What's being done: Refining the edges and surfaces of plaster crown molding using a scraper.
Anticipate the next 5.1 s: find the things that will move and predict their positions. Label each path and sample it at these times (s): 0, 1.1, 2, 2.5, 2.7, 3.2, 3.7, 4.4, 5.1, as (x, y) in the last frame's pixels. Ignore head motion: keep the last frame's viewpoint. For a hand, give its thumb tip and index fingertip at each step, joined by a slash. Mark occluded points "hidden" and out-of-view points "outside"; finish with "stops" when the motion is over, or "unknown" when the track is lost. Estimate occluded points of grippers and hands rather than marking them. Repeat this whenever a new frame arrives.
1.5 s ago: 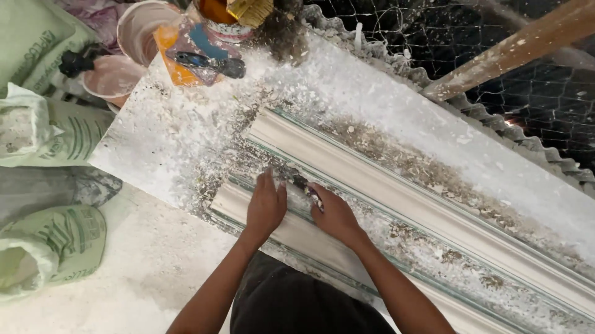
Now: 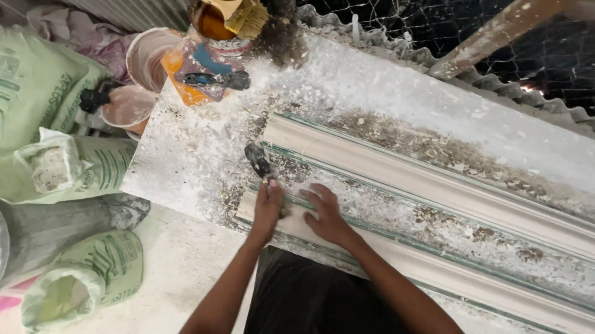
small metal scraper with dark handle: (264, 171) (291, 170) (289, 173) (291, 181) (278, 184) (399, 205) (410, 190) (439, 213) (396, 209)
left hand: (275, 178)/(280, 186) (273, 171)/(287, 168) (275, 170)/(286, 169) (268, 178)/(284, 173) (256, 179)/(271, 173) (385, 203)/(384, 205) (398, 192)/(395, 185) (430, 215)/(421, 207) (376, 207)/(396, 205)
right hand: (305, 216)/(301, 192) (353, 222)/(369, 208) (349, 224)/(368, 210) (347, 225)/(367, 212) (352, 227)/(370, 213) (370, 231)/(367, 224) (483, 255)/(502, 245) (477, 258)/(496, 247) (485, 260)/(505, 255)

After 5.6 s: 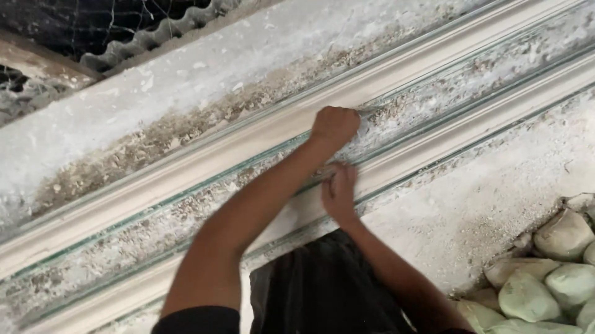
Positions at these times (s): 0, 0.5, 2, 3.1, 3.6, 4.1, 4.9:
small metal scraper with dark handle: (360, 113) (306, 133) (404, 113) (533, 27) (502, 63) (543, 41) (584, 17)
left hand: (349, 125)/(347, 125) (296, 147)/(296, 139) (392, 124)/(402, 109) (530, 29)/(520, 33) (509, 66)/(490, 66) (548, 49)/(534, 51) (586, 22)/(575, 34)
right hand: (325, 177)/(326, 165) (409, 126)/(421, 103) (531, 84)/(535, 66) (529, 82)/(532, 64) (594, 34)/(594, 21) (591, 32)/(586, 19) (594, 37)/(594, 19)

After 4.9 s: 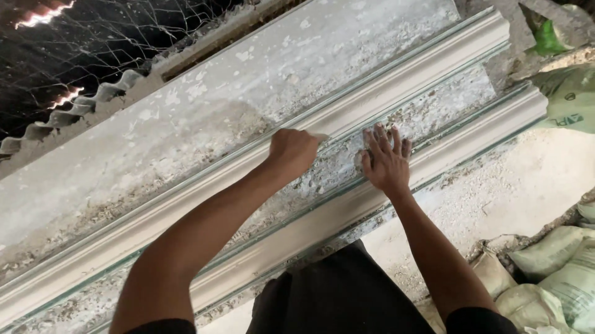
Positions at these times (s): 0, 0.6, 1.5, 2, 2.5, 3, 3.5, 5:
small metal scraper with dark handle: (316, 139) (293, 151) (332, 142) (310, 149) (308, 172) (322, 159) (296, 180) (301, 169)
left hand: (311, 148)/(306, 159) (280, 165)/(282, 155) (316, 147)/(315, 155) (295, 158)/(300, 147) (293, 186)/(299, 174) (304, 174)/(309, 177) (277, 200)/(290, 186) (287, 181)/(288, 171)
right hand: (363, 154)/(366, 130) (360, 154)/(365, 130) (363, 161)/(368, 138) (359, 160)/(363, 138) (370, 165)/(372, 142) (414, 140)/(420, 117) stops

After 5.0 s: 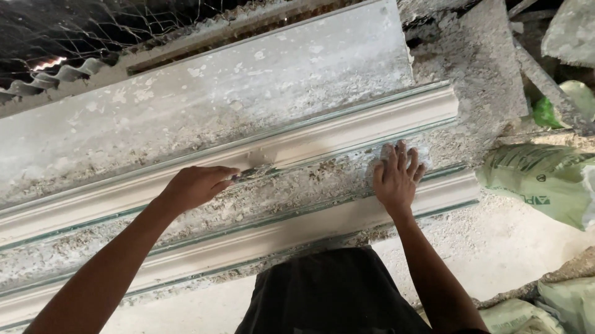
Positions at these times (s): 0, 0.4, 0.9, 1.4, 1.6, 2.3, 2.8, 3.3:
small metal scraper with dark handle: (245, 173) (278, 170) (236, 186) (254, 180) (239, 189) (257, 188) (250, 189) (245, 193)
left hand: (226, 183)/(233, 172) (266, 174)/(266, 174) (218, 198)/(225, 187) (234, 190)/(239, 185) (221, 199)/(228, 191) (242, 197)/(253, 188) (239, 198)/(249, 191) (232, 200)/(240, 193)
right hand: (380, 166)/(391, 147) (376, 167)/(388, 149) (385, 171)/(403, 152) (384, 175)/(400, 156) (382, 179)/(398, 160) (366, 184)/(383, 166) (360, 185)/(378, 166) (360, 186)/(376, 167)

